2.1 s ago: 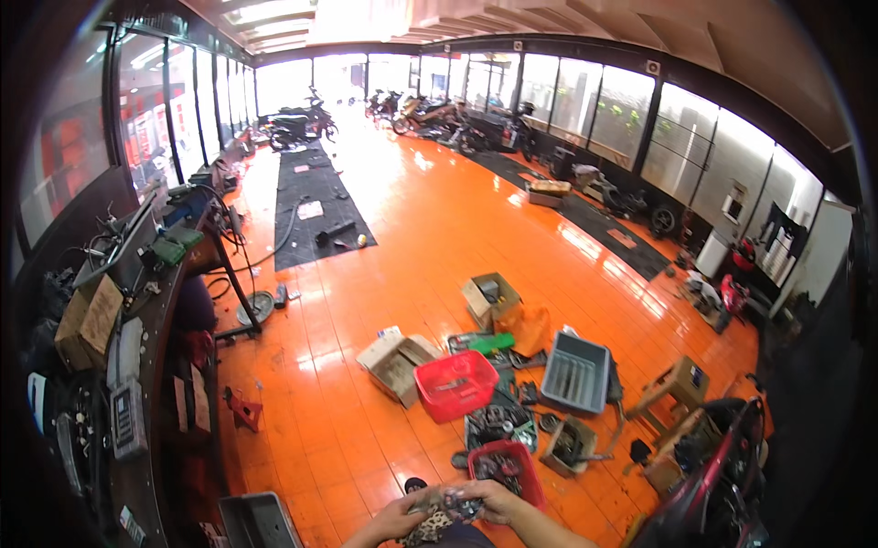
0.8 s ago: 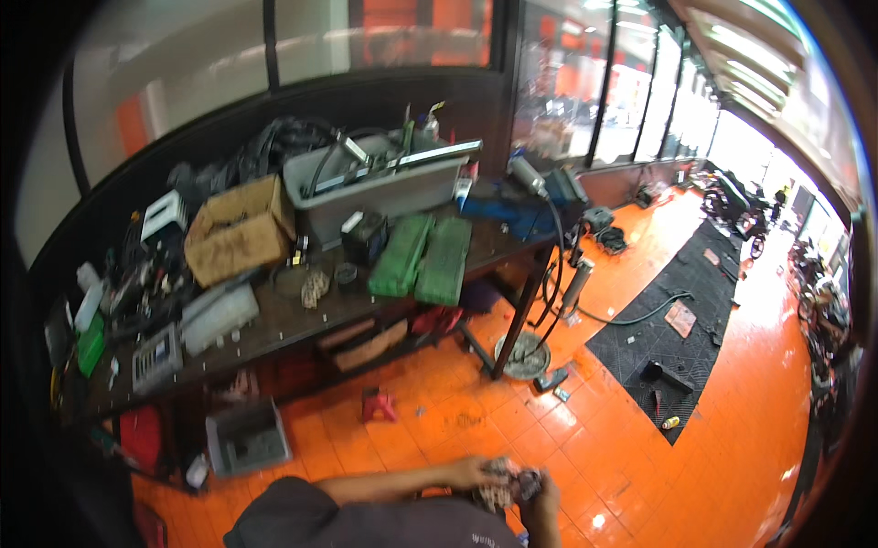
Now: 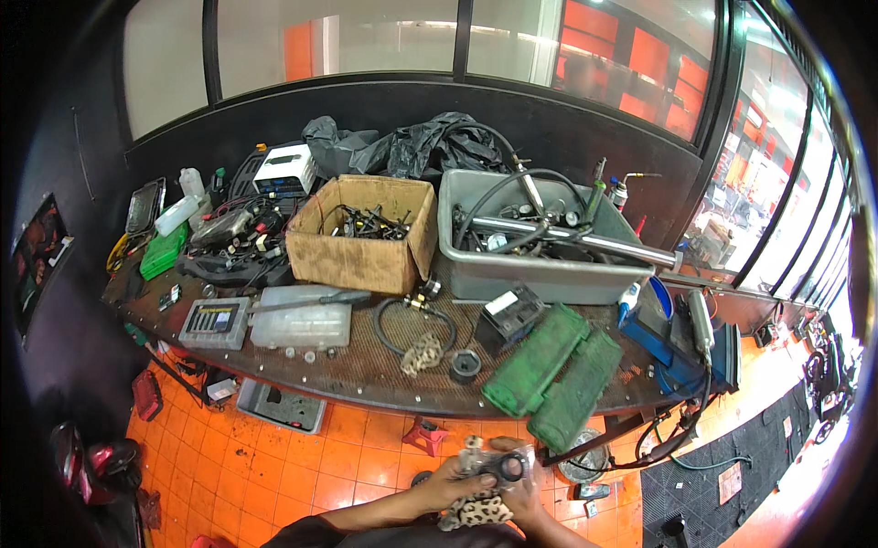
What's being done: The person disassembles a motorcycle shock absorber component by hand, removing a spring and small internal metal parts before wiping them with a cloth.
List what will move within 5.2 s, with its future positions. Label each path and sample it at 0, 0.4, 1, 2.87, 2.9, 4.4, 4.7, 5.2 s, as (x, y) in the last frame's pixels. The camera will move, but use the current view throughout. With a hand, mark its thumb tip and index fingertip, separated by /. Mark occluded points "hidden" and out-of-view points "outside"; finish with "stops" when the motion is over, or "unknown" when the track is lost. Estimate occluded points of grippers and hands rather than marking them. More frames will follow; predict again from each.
leopard-print cloth with plastic bag of parts: (487, 488) (354, 369) (368, 374) (371, 350) (372, 351) (376, 349) (377, 354) (377, 358)
black stepped socket: hidden hidden (485, 274) (503, 217) (505, 218) (529, 222) (531, 223) (523, 218)
left hand: (492, 481)/(504, 466) (351, 364)/(355, 352) (374, 369)/(373, 360) (371, 358)/(375, 347) (370, 360)/(374, 349) (372, 353)/(373, 339) (370, 359)/(375, 345) (371, 363)/(372, 348)
right hand: (500, 462)/(496, 447) (472, 392)/(473, 371) (535, 367)/(540, 351) (512, 224)/(511, 208) (514, 225)/(513, 207) (542, 202)/(529, 215) (541, 205)/(529, 216) (509, 229)/(519, 212)

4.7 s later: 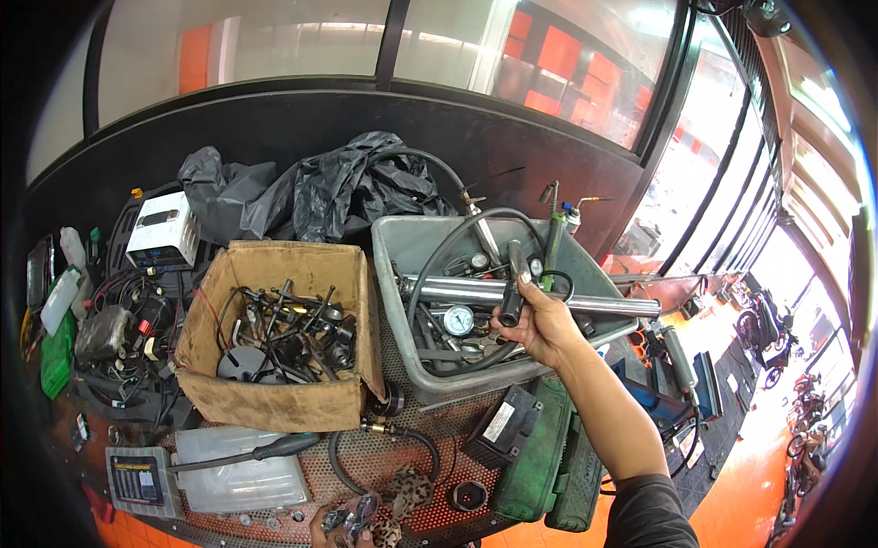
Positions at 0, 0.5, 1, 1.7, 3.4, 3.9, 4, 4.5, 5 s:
leopard-print cloth with plastic bag of parts: (365, 522) (363, 521) (364, 524) (363, 523) (376, 533) (379, 528) (380, 525) (394, 522) (384, 524)
black stepped socket: (512, 303) (506, 304) (502, 306) (505, 305) (464, 348) hidden hidden hidden hidden
left hand: (359, 529)/(357, 511) (359, 529)/(351, 511) (360, 530)/(353, 513) (362, 531)/(340, 508) (343, 529)/(371, 519) (371, 536)/(364, 525) (373, 536)/(361, 520) (379, 539)/(360, 516) (380, 542)/(366, 522)
right hand: (524, 277)/(506, 291) (492, 323)/(495, 291) (489, 328)/(494, 292) (494, 320)/(500, 287) (467, 348)/(471, 330) (334, 318)/(329, 305) (328, 332)/(326, 320) (318, 361)/(305, 326) (319, 360)/(312, 344)

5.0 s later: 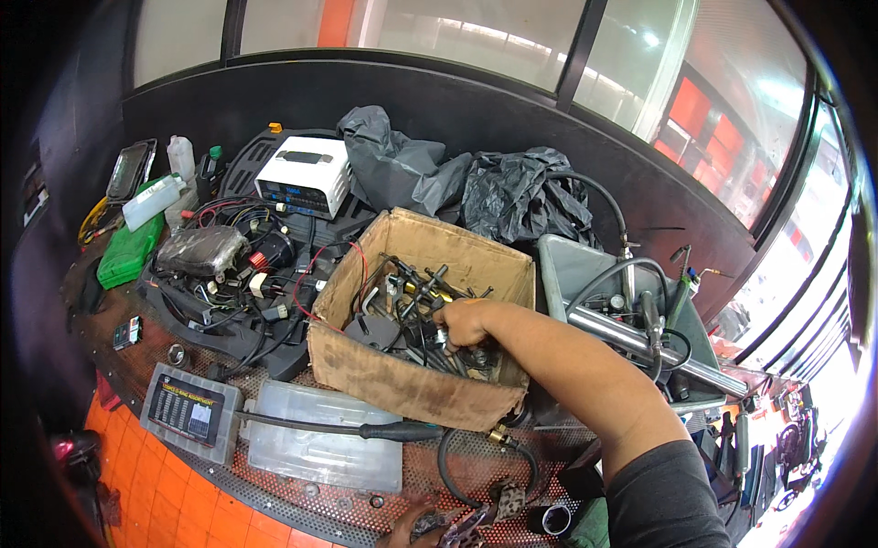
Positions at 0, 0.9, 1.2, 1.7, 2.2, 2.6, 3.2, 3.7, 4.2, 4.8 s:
leopard-print cloth with plastic bag of parts: (460, 527) (466, 527) (466, 523) (477, 516) (426, 520) (416, 520) outside (166, 521) (150, 494) (179, 522)
short silver socket: hidden (452, 313) (471, 285) (595, 384) (512, 494) (528, 436) hidden hidden hidden hidden
large chrome socket: (177, 355) (177, 355) (177, 355) (177, 355) (177, 355) (177, 355) (177, 355) (189, 339) (114, 426) (178, 485)
left hand: (447, 544)/(442, 522) (455, 539)/(448, 524) (457, 530)/(448, 517) (462, 532)/(451, 512) (409, 509)/(418, 505) (395, 512)/(406, 493) outside/(281, 532) (151, 511)/(158, 502) (131, 478)/(146, 473) (160, 494)/(176, 495)
right hand: (450, 351)/(444, 333) (458, 329)/(449, 318) (472, 293)/(464, 264) (605, 365)/(580, 356) (502, 509)/(497, 478) (523, 450)/(520, 410) (312, 432)/(316, 385) (203, 356)/(198, 351) (114, 429)/(118, 410) (182, 506)/(170, 465)

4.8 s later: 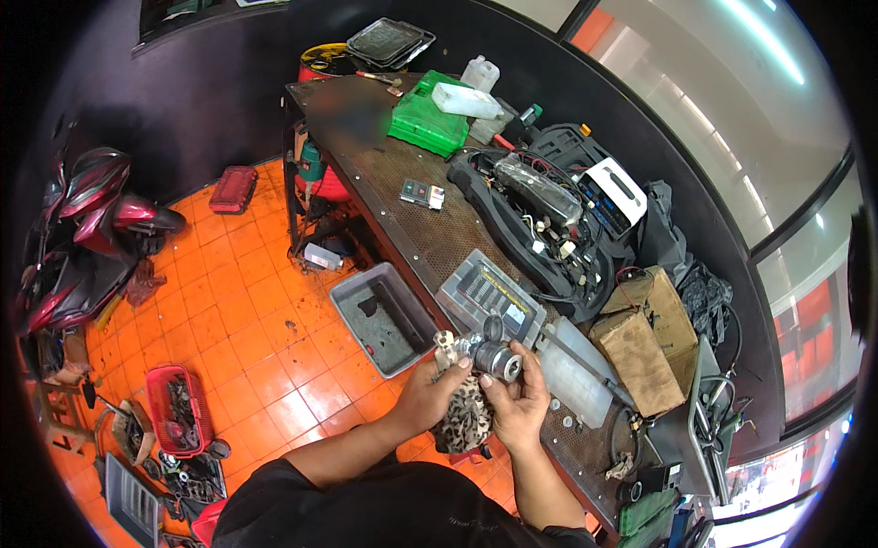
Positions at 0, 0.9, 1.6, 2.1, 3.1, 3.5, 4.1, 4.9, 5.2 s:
leopard-print cloth with plastic bag of parts: (462, 393) (475, 412) (468, 409) (540, 434) (542, 428) (543, 424) (542, 429) stops
black stepped socket: hidden hidden hidden hidden (692, 425) (666, 432) (675, 400) stops
large chrome socket: (498, 362) (512, 382) (515, 419) (556, 436) (611, 455) stops
left hand: (466, 363)/(480, 368) (485, 387)/(496, 381) (471, 380)/(475, 381) (545, 413)/(542, 394) (547, 432)/(539, 422) (548, 430)/(540, 420) (546, 426)/(539, 415) (547, 431)/(542, 417) (548, 436)/(543, 421)
right hand: (483, 380)/(511, 344) (492, 393)/(527, 361) (493, 419)/(533, 389) (592, 453)/(611, 437) (701, 481)/(711, 466) (676, 438)/(675, 425) (680, 421)/(678, 418) (661, 432)/(656, 429) (661, 433)/(656, 427)

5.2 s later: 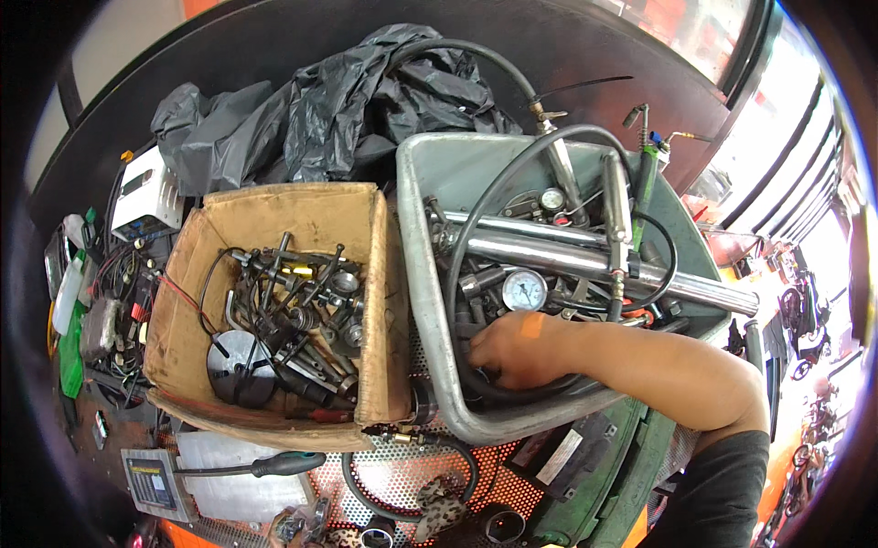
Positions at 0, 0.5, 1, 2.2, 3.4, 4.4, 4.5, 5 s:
leopard-print cloth with plastic bag of parts: (309, 529) (325, 542) (326, 531) (329, 534) (299, 510) (288, 500) (289, 501) (289, 515)
large chrome socket: (379, 534) (379, 534) (379, 534) hidden (424, 490) (514, 360) stops
shiny steel socket: (495, 365) (508, 354) (528, 337) hidden hidden (459, 384) stops
long chrome fork tube: (601, 267) (601, 267) (601, 267) (601, 267) (601, 267) (597, 225) stops
left hand: (305, 538)/(292, 521) (308, 543)/(302, 525) (301, 529)/(298, 517) (306, 529)/(309, 516) (291, 531)/(277, 512) (279, 529)/(255, 513) (276, 531)/(253, 514) (270, 526)/(251, 509)
right hand: (495, 377)/(483, 367) (522, 353)/(508, 351) (545, 342)/(528, 323) (373, 534)/(348, 515) (504, 515)/(495, 504) (659, 236)/(665, 206) (655, 238)/(663, 208) (647, 241)/(652, 237)

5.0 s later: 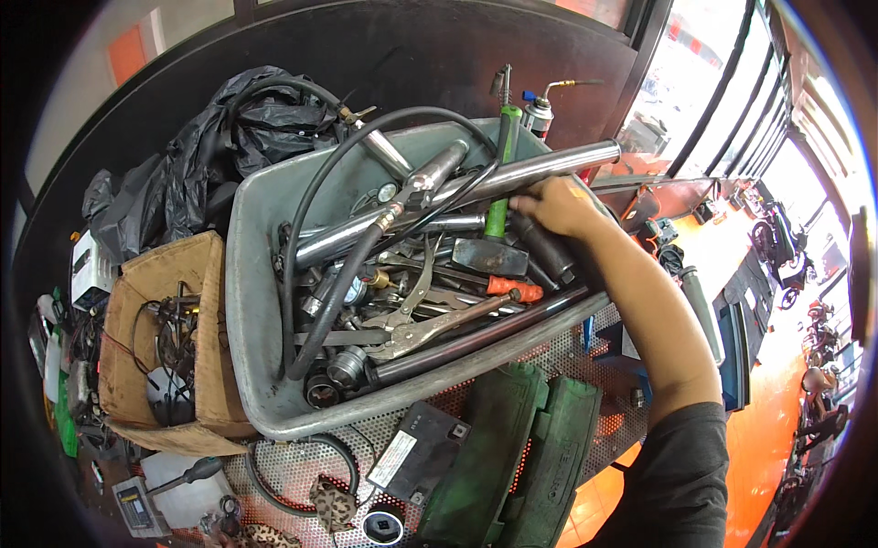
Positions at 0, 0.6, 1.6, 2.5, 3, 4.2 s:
leopard-print cloth with plastic bag of parts: (244, 527) (248, 535) (254, 535) (261, 533) (261, 525) outside
long chrome fork tube: (460, 196) (469, 221) stops
black metal pipe: (543, 248) (545, 265) (548, 266) (536, 261) (526, 255) outside
left hand: (228, 538)/(213, 525) (226, 533)/(204, 521) (222, 534)/(221, 525) (232, 529)/(227, 519) (238, 524)/(233, 516) outside
right hand: (517, 204)/(531, 198) (522, 241)/(516, 240) (523, 237)/(520, 237) (545, 285)/(547, 256) (541, 277)/(534, 234) outside

